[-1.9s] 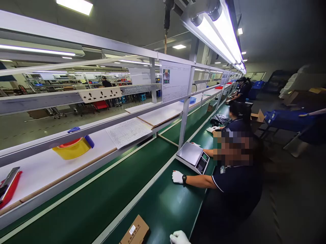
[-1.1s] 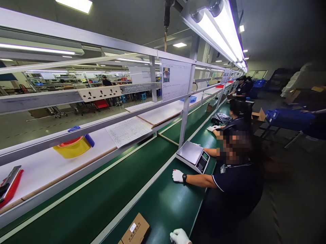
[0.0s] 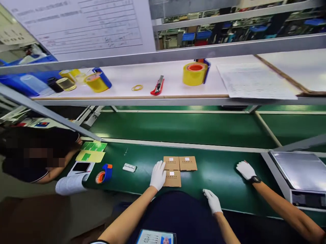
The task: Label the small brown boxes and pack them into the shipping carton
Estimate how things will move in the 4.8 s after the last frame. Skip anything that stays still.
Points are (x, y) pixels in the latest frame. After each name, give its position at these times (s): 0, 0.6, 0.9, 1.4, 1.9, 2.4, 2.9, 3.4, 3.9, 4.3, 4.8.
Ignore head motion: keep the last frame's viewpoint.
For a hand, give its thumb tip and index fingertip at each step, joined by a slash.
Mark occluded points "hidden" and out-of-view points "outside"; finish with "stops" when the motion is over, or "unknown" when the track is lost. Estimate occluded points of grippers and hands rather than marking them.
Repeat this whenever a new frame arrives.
small brown box: (172, 163) (172, 163) (172, 163) (171, 163) (172, 151) (172, 153) stops
small brown box: (188, 163) (188, 163) (188, 163) (188, 163) (186, 151) (187, 154) stops
left hand: (164, 172)/(164, 164) (152, 187)/(147, 175) (152, 179)/(148, 172) (166, 162)/(168, 161) (169, 150)/(168, 151) (169, 152)/(167, 153) (177, 192)/(179, 172) (169, 184)/(174, 169) (183, 155)/(185, 151) (187, 149)/(185, 150) (187, 148)/(186, 148)
right hand: (205, 191)/(202, 191) (203, 190)/(201, 190) (205, 183)/(205, 179) (191, 170)/(200, 160) (188, 150)/(194, 149) (189, 152)/(195, 152) (207, 185)/(202, 186) (202, 186)/(199, 187) (194, 188)/(197, 188) stops

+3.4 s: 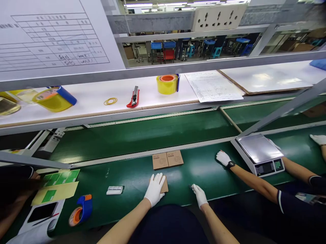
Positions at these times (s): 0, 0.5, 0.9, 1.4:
left hand: (163, 195)/(165, 177) (171, 161)/(172, 155) (173, 153)/(172, 154) (173, 152)/(173, 152)
right hand: (193, 185)/(191, 187) (187, 190)/(190, 188) stops

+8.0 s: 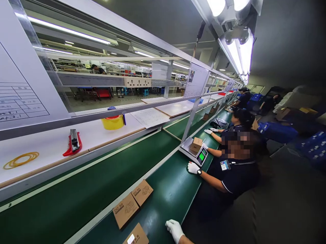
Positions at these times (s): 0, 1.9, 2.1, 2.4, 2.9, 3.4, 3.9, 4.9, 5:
small brown box: (136, 237) (136, 237) (136, 237) (136, 237) outside (137, 239) (141, 233) (146, 230) (146, 230)
small brown box: (196, 145) (196, 145) (196, 145) (196, 145) (196, 145) (196, 145) (182, 174) (158, 207) (157, 206)

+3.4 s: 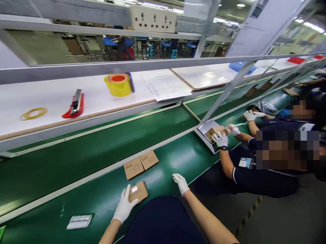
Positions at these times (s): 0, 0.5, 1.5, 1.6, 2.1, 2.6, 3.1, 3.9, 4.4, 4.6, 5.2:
small brown box: (138, 192) (141, 190) (145, 189) (145, 189) (145, 190) stops
small brown box: (218, 132) (189, 157) (157, 179) (156, 178) (154, 176) (156, 177) (156, 179) (156, 180) (157, 177) (156, 183) (157, 184)
white label sheet: (79, 222) (79, 222) (79, 222) (79, 222) (79, 222) (79, 222) (79, 222) (82, 220) (116, 184) (162, 171) (175, 172)
left hand: (135, 198)/(129, 186) (138, 196)/(131, 185) (146, 198)/(138, 184) (146, 198)/(138, 184) (144, 198)/(138, 184) (142, 196)/(137, 184) (141, 198)/(136, 187) (83, 213)/(65, 224) (116, 179)/(115, 175) (162, 170)/(164, 163) (174, 161)/(174, 155)
right hand: (174, 175)/(173, 175) (192, 153)/(193, 143) (167, 176)/(166, 175) (165, 176)/(167, 177) (160, 176)/(163, 179) (163, 178)/(166, 180) (162, 174)/(163, 177) (162, 177)/(163, 179) (161, 180)/(162, 183) (160, 181)/(160, 183) (165, 177)/(166, 179)

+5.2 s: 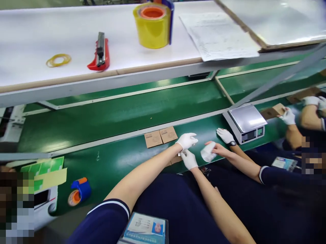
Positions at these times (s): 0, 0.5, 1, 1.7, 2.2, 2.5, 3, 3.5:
small brown box: (153, 139) (153, 139) (153, 139) (153, 139) (153, 139) (153, 139) (152, 139) (152, 153)
small brown box: (168, 134) (168, 134) (168, 134) (168, 134) (168, 134) (168, 134) (166, 133) (167, 151)
small brown box: (161, 161) (161, 161) (161, 161) (161, 161) (160, 160) (159, 159) (157, 154) (154, 171)
small brown box: (176, 159) (175, 155) (175, 155) (176, 155) (177, 154) (174, 153) (172, 148) (170, 168)
left hand: (196, 141)/(196, 135) (149, 164)/(148, 161) (154, 166)/(154, 162) (154, 166)/(154, 161) (159, 171)/(155, 159) (155, 157)/(156, 162) (149, 139)/(146, 142) (150, 156)/(145, 151)
right hand: (182, 153)/(182, 155) (179, 151)/(179, 153) (178, 151)/(178, 153) (178, 150)/(184, 148) (178, 160)/(181, 149) (174, 149)/(176, 149) (168, 138)/(171, 134) (168, 155)/(172, 150)

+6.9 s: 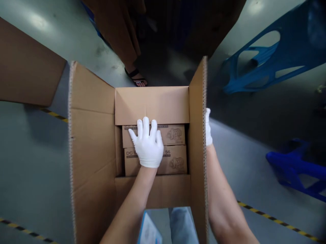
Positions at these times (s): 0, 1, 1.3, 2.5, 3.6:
large shipping carton: (150, 152) (155, 148) (155, 150) (160, 145) (159, 147)

